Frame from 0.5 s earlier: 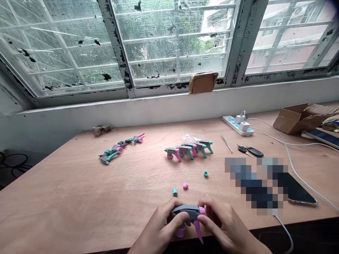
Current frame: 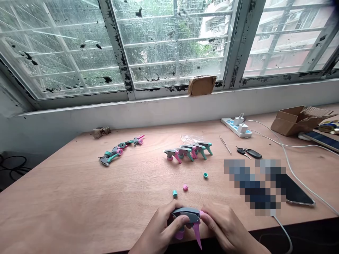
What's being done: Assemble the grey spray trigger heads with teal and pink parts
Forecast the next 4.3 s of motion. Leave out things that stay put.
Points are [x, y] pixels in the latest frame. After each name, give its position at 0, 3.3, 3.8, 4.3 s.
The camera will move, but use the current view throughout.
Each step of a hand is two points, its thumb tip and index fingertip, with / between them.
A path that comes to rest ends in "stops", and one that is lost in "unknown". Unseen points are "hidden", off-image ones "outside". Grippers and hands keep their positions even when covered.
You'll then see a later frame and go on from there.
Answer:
grey spray head with pink trigger and nozzle: [188, 216] [198, 236] [202, 237] [182, 214]
right hand: [204, 215]/[203, 227] [218, 224]/[215, 238] [221, 224]/[224, 249] [230, 213]/[220, 220]

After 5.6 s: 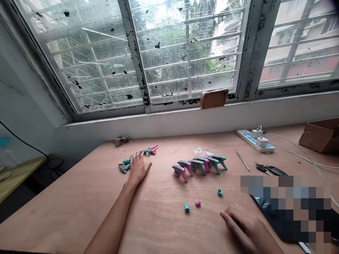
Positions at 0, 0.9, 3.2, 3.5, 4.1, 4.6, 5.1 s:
grey spray head with pink trigger: [133, 159] [163, 211] [196, 215] [195, 215] [194, 214] [197, 220] [197, 222]
pink nozzle cap: [198, 203] [197, 202] [212, 217] [209, 213] [209, 213] [212, 217] [211, 221]
left hand: [150, 162]/[144, 152] [166, 226]/[167, 225] [203, 234]/[203, 224] [201, 226]/[201, 219] [201, 224]/[200, 217] [201, 228]/[200, 218] [202, 232]/[201, 218]
right hand: [224, 214]/[230, 230] [212, 211]/[196, 198] [220, 214]/[221, 243] [224, 220]/[213, 209] [215, 223]/[207, 217] [213, 222]/[211, 224] [212, 218]/[218, 238]

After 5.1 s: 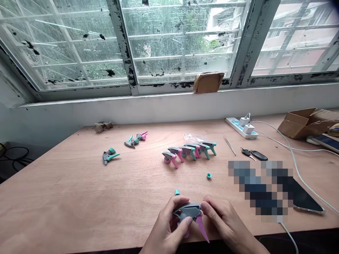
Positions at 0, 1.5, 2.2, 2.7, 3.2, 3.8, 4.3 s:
left hand: [192, 218]/[190, 203] [190, 218]/[186, 198] [192, 223]/[187, 200] [188, 216]/[184, 198] [191, 219]/[188, 203] [191, 218]/[189, 205] [193, 225]/[192, 209]
right hand: [202, 203]/[206, 221] [201, 205]/[197, 212] [200, 207]/[206, 224] [200, 209]/[196, 210] [201, 207]/[196, 209] [202, 208]/[198, 201] [206, 208]/[194, 197]

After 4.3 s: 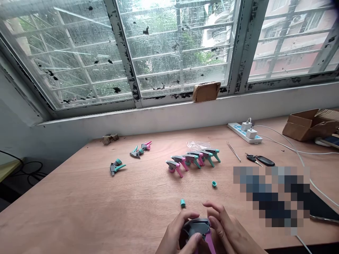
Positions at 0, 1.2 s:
right hand: [213, 217]/[201, 206] [208, 219]/[217, 239]

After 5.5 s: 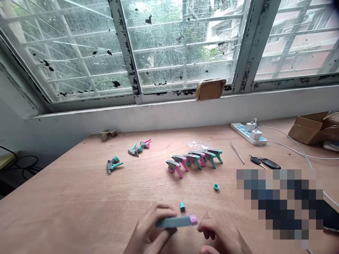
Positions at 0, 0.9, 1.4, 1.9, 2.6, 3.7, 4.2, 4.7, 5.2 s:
grey spray head with pink trigger: [175, 222] [168, 172] stops
pink nozzle cap: [193, 220] [174, 170] stops
grey spray head with teal trigger: [111, 166] [110, 164] [139, 206] [169, 227] [171, 244] [181, 228] [183, 234] stops
teal nozzle cap: [182, 207] [182, 207] [182, 207] [186, 216] hidden [197, 229] [198, 234] [197, 231] [198, 231]
left hand: [172, 224]/[178, 218] [136, 170]/[131, 159] [129, 238]/[154, 215] outside/[172, 222] [159, 253]/[176, 234] [183, 235]/[180, 221] [185, 241]/[183, 224] stops
right hand: [202, 252]/[198, 235] [195, 238]/[196, 246] [190, 238]/[184, 224] [192, 237]/[185, 224] [198, 231]/[187, 230] [201, 236]/[192, 232] [203, 240]/[192, 236] [202, 241]/[194, 231] [202, 241]/[196, 223]

